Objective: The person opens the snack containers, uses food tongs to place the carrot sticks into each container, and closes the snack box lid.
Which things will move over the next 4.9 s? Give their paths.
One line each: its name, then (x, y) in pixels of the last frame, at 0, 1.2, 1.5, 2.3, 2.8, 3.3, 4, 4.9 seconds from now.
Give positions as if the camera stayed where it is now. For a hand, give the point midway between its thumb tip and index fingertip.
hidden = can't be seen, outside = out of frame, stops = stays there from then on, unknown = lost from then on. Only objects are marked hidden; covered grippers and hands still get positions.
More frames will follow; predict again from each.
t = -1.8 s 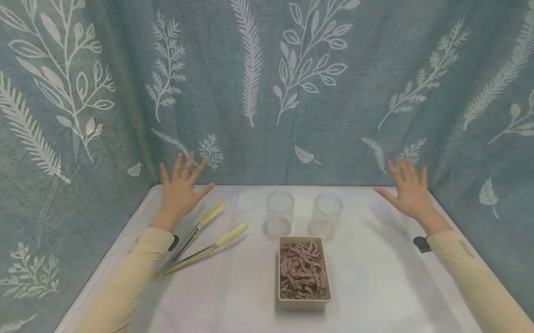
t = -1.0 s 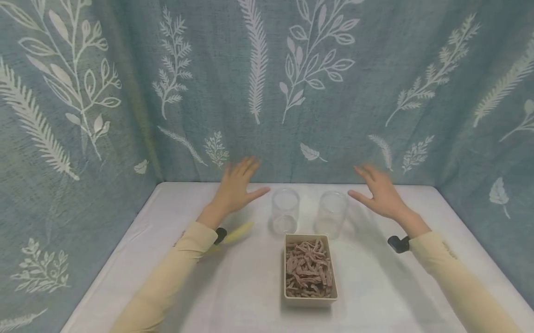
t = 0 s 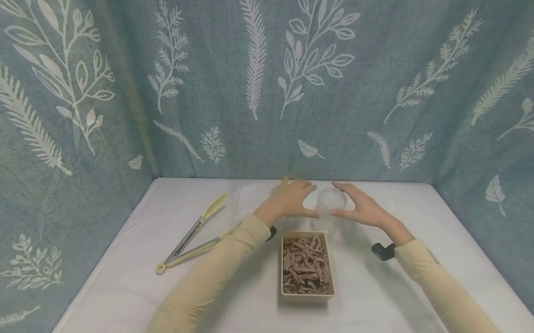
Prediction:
clear plastic jar: (329, 212) (329, 203) (328, 194) (325, 200) (320, 233) (310, 212) (312, 209) (322, 251)
clear round jar lid: (332, 198) (336, 192) (335, 185) (331, 186) (329, 208) (316, 197) (319, 198) (326, 222)
left hand: (307, 199) (315, 195) (319, 190) (318, 192) (310, 218) (303, 203) (303, 204) (309, 234)
right hand: (320, 195) (322, 189) (320, 183) (316, 182) (316, 204) (316, 195) (308, 196) (318, 211)

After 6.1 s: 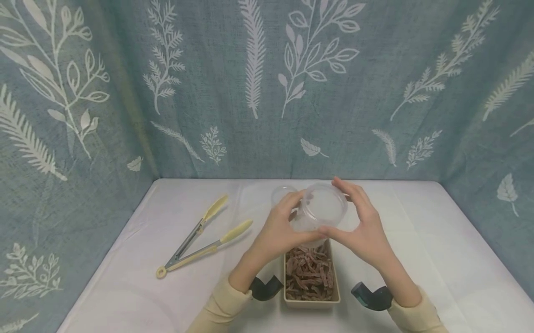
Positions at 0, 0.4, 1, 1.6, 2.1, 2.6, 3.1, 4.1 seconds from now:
clear plastic jar: (317, 217) (316, 217) (321, 239) (316, 227) (317, 212) (322, 203) (336, 202) (354, 211)
clear round jar lid: (324, 204) (324, 205) (328, 217) (338, 210) (352, 203) (366, 200) (373, 207) (383, 224)
left hand: (308, 210) (309, 211) (310, 228) (304, 214) (306, 202) (312, 195) (324, 194) (342, 200)
right hand: (314, 204) (315, 204) (318, 214) (327, 207) (341, 202) (355, 199) (363, 205) (373, 216)

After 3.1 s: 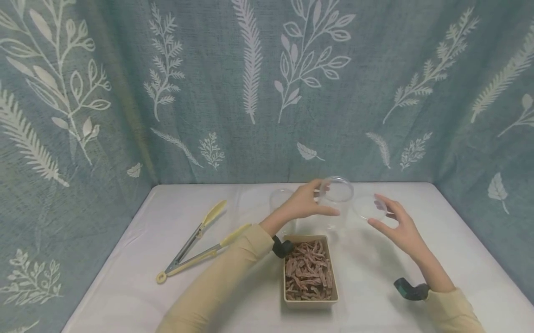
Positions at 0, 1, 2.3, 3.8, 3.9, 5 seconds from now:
clear plastic jar: (333, 203) (351, 211) stops
clear round jar lid: (369, 207) (379, 224) stops
left hand: (321, 195) (339, 201) (337, 205) (325, 195) (323, 195) (285, 199)
right hand: (359, 205) (370, 216) (370, 226) (367, 211) (363, 207) (307, 195)

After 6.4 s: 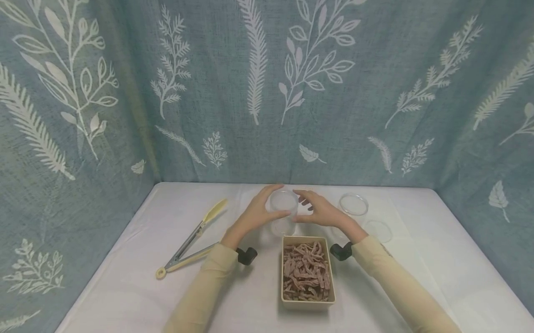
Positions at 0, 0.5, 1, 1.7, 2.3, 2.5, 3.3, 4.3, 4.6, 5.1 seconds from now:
clear plastic jar: (283, 214) (283, 214) (284, 214) (291, 201) (295, 212) (298, 220) (300, 218) (301, 223) (299, 226) (301, 214)
clear round jar lid: (284, 200) (284, 200) (285, 200) (292, 188) (295, 195) (298, 201) (301, 202) (302, 202) (298, 206) (300, 197)
left hand: (276, 197) (278, 198) (279, 198) (286, 185) (288, 191) (292, 197) (295, 199) (286, 196) (292, 199) (291, 193)
right hand: (282, 203) (281, 206) (279, 207) (289, 195) (291, 204) (291, 213) (288, 215) (290, 218) (287, 222) (291, 212)

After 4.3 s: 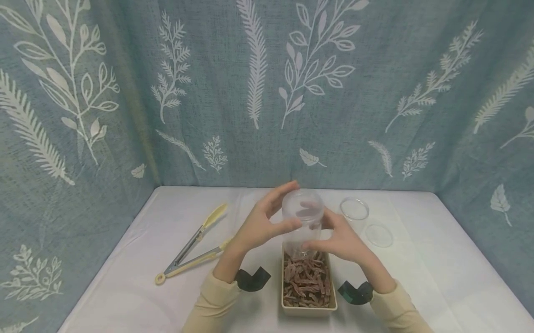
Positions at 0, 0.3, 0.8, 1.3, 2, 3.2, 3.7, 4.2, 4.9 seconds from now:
clear plastic jar: (302, 228) (300, 231) (302, 218) (303, 231) (303, 238) (306, 225) (309, 220) (317, 213) (328, 210)
clear round jar lid: (303, 206) (299, 211) (301, 202) (305, 207) (301, 217) (290, 201) (286, 203) (278, 195) (287, 208)
left hand: (287, 200) (293, 204) (291, 197) (283, 200) (290, 211) (280, 197) (276, 200) (268, 194) (278, 206)
right hand: (291, 222) (288, 226) (292, 216) (292, 225) (292, 235) (295, 220) (297, 217) (306, 211) (316, 207)

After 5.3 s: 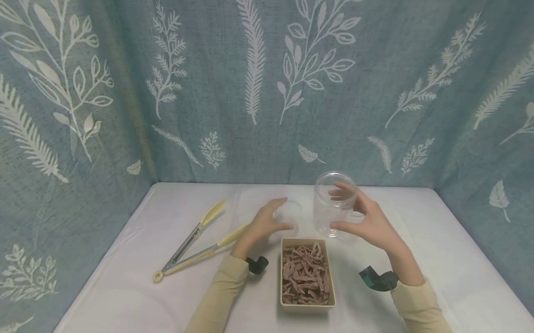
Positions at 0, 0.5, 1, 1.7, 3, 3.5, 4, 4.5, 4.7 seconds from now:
clear plastic jar: (334, 205) (336, 204) (340, 203) (339, 203) (342, 205) (347, 219) (348, 233) (351, 246) (355, 246)
clear round jar lid: (287, 214) (289, 222) (286, 227) stops
left hand: (279, 210) (280, 218) (277, 222) (276, 222) (268, 196) (245, 220) (216, 238) (194, 238) (192, 239)
right hand: (320, 202) (323, 201) (326, 199) (327, 200) (328, 202) (335, 216) (336, 229) (340, 242) (343, 243)

